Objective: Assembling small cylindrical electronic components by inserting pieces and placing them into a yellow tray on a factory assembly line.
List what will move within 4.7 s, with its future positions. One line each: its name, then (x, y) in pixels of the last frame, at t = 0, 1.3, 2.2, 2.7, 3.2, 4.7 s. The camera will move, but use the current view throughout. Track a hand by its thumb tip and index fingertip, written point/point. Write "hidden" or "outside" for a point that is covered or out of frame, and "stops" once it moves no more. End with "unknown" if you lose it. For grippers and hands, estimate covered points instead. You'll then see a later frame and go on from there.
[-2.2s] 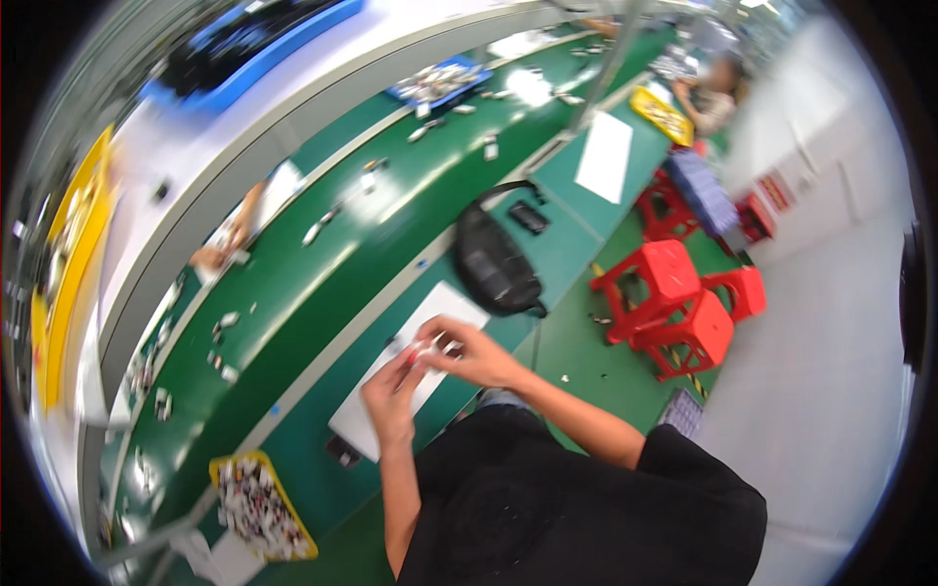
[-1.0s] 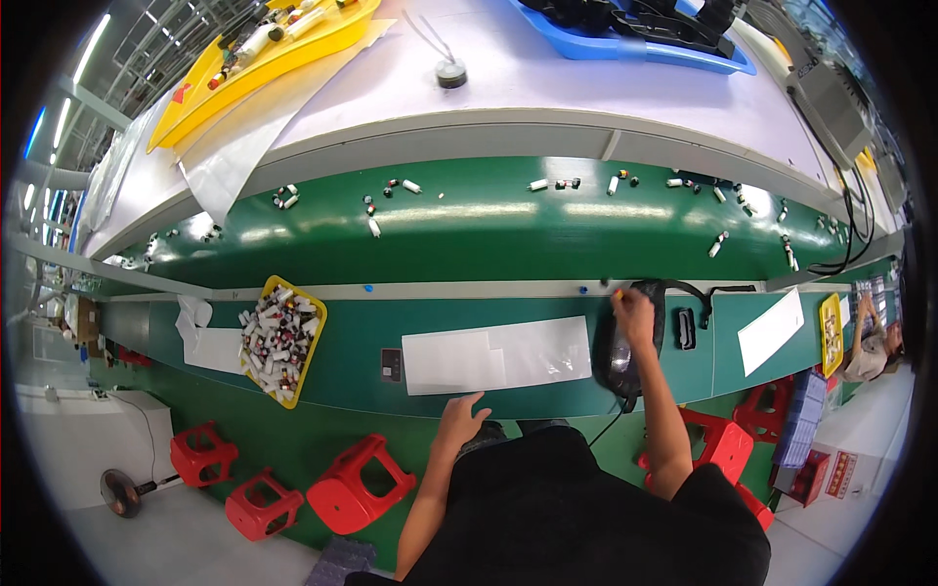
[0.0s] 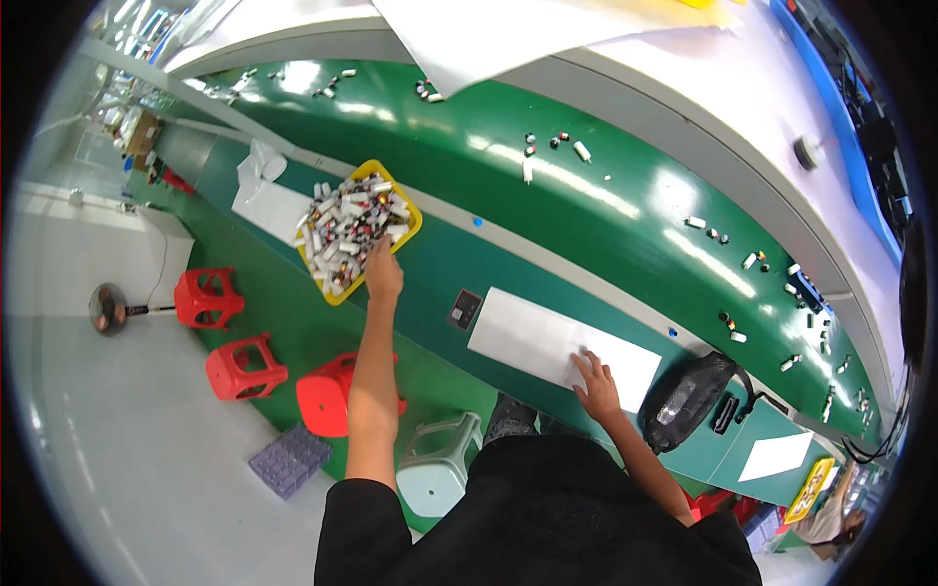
white cylindrical component with wired black cap: hidden (559, 372) (599, 360) (608, 364) (579, 361) (549, 341)
left hand: (396, 256)/(393, 236) (557, 373)/(561, 364) (590, 358)/(599, 343) (607, 367)/(613, 356) (570, 354)/(578, 351) (541, 335)/(547, 332)
right hand: (580, 388)/(579, 356) (564, 367)/(562, 362) (611, 380)/(616, 373) (617, 379)/(621, 374) (610, 369)/(612, 361) (597, 321)/(598, 321)

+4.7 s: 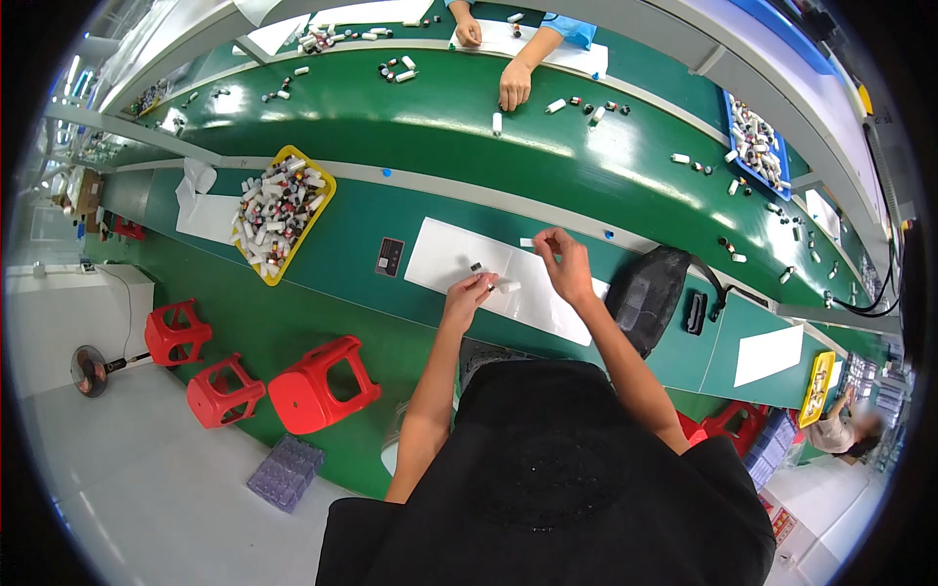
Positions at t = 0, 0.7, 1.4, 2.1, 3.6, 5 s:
white cylindrical component with wired black cap: (503, 286) (520, 262) (544, 304) (649, 221) (717, 243) (717, 243)
left hand: (488, 276)/(494, 273) (513, 259)/(523, 256) (546, 316)/(554, 293) (495, 313)/(490, 292) (124, 222)/(119, 199) (502, 312)/(505, 301)
right hand: (540, 243)/(541, 244) (532, 270)/(535, 264) (551, 308)/(532, 297) (659, 225)/(674, 221) unknown

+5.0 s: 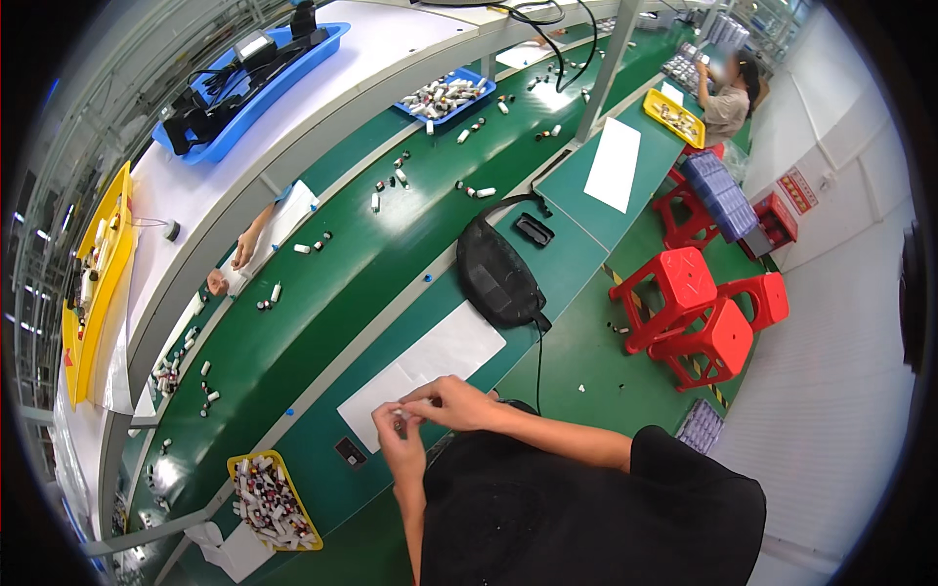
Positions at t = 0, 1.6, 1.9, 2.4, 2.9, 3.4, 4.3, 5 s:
white cylindrical component with wired black cap: (400, 420) (415, 362) (417, 361) (409, 397) (418, 400) (410, 397) (374, 376) (413, 416)
small white sticker: hidden hidden hidden hidden hidden (407, 358) (363, 373) hidden
left hand: (412, 412)/(406, 406) (416, 362)/(413, 351) (409, 362)/(413, 351) (400, 398)/(404, 389) (408, 400)/(410, 393) (397, 398)/(403, 392) (371, 384)/(376, 373) (403, 411)/(398, 394)
right hand: (410, 412)/(406, 404) (430, 359)/(424, 353) (429, 363)/(422, 357) (430, 366)/(425, 361) (428, 386)/(426, 383) (411, 354)/(414, 351) (377, 385)/(365, 368) (407, 413)/(404, 415)

